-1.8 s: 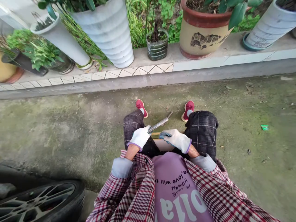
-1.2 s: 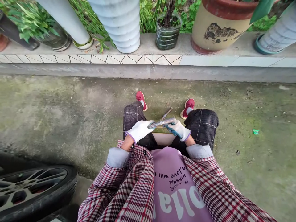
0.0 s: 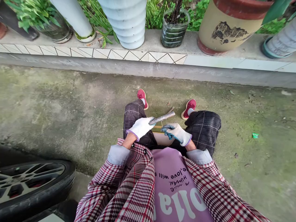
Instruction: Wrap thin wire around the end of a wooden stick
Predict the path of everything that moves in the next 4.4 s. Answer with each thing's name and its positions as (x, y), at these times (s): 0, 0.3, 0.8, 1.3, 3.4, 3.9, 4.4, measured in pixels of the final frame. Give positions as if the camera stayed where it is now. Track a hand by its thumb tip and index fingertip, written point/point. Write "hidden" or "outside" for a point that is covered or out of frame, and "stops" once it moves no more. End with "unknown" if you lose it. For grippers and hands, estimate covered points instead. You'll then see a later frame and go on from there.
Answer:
wire-wrapped wooden stick: (159, 119) (159, 123) (160, 126) (159, 123) hidden hidden (158, 130)
right hand: (164, 131)/(162, 132) (170, 129)/(167, 130) (166, 123)/(165, 124) (167, 130)/(164, 131) (168, 127)/(165, 128) (163, 128)/(161, 130) (168, 128)/(166, 129)

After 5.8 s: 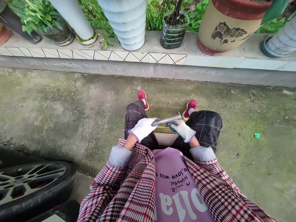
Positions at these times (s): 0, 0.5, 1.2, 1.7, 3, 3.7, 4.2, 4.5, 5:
wire-wrapped wooden stick: (162, 121) (159, 128) (154, 123) (160, 122) (154, 123) (156, 121) (161, 125) (157, 120) (160, 128)
left hand: (156, 125)/(156, 126) (153, 129)/(155, 128) (148, 124)/(151, 124) (153, 125)/(154, 126) (148, 124)/(151, 123) (149, 124)/(152, 123) (156, 128)/(155, 129) (151, 124)/(152, 123) (155, 130)/(155, 131)

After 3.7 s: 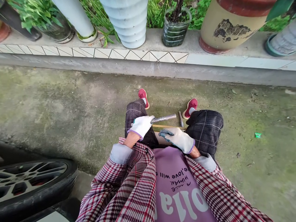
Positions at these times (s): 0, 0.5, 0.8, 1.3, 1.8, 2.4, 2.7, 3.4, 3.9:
wire-wrapped wooden stick: (157, 120) (162, 123) (158, 119) (161, 127) (158, 121) (161, 122) (156, 113) (159, 121) (159, 126)
thin metal wire: (160, 125) (166, 122) (160, 124) (166, 123) (161, 125) (166, 124) (160, 120) (162, 125) (166, 120)
left hand: (150, 123)/(153, 122) (157, 127)/(156, 128) (151, 122)/(153, 122) (155, 129)/(156, 130) (152, 123)/(154, 123) (156, 126)/(156, 127) (152, 120)/(153, 119) (154, 124)/(154, 125) (152, 127)/(155, 126)
right hand: (163, 134)/(159, 136) (167, 121)/(164, 123) (161, 132)/(158, 135) (170, 119)/(168, 121) (164, 131)/(160, 133) (167, 124)/(165, 125) (165, 131)/(162, 133) (164, 131)/(162, 133) (172, 118)/(169, 118)

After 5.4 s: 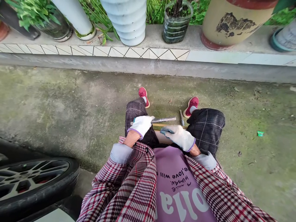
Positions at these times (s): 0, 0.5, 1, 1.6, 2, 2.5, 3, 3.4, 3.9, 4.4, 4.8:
wire-wrapped wooden stick: (156, 120) (160, 127) (161, 122) (158, 125) (161, 127) (159, 119) (161, 127) (159, 120) (160, 125) (160, 120) (157, 124)
thin metal wire: (161, 125) (164, 122) (163, 124) (165, 125) (165, 123) (160, 126) (164, 122) (160, 126) (166, 121) (162, 125) (167, 122)
left hand: (149, 122)/(153, 120) (153, 128)/(156, 127) (155, 124)/(155, 125) (153, 124)/(155, 125) (154, 128)/(157, 127) (153, 121)/(155, 121) (153, 127)/(156, 126) (153, 122)/(155, 121) (153, 126)/(157, 125) (153, 122)/(155, 122) (152, 124)/(156, 123)
right hand: (163, 132)/(160, 134) (168, 118)/(166, 120) (165, 125)/(164, 128) (170, 127)/(167, 127) (167, 121)/(166, 122) (162, 134)/(160, 135) (169, 117)/(167, 118) (162, 134)/(160, 135) (171, 118)/(168, 119) (164, 128)/(163, 131) (172, 121)/(169, 122)

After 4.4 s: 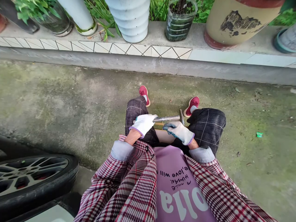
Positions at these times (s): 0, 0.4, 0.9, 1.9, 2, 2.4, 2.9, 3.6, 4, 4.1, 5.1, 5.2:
thin metal wire: (163, 124) (168, 121) (163, 122) (166, 121) (167, 121) (168, 121) (164, 122) (166, 121) (162, 122) stops
right hand: (165, 127)/(163, 130) (173, 121)/(170, 121) (164, 125)/(163, 128) unknown

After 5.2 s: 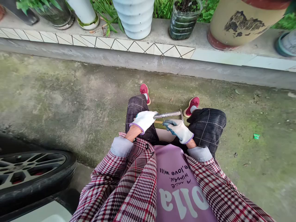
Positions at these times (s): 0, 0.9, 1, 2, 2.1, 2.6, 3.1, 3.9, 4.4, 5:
wire-wrapped wooden stick: (161, 115) (161, 118) (161, 118) (161, 116) (161, 115) (160, 118) (161, 116) (162, 119) (160, 115) (160, 122)
thin metal wire: (164, 120) (164, 120) (164, 120) (165, 118) (164, 120) (170, 117) (169, 116) (168, 115) (166, 120) (167, 119)

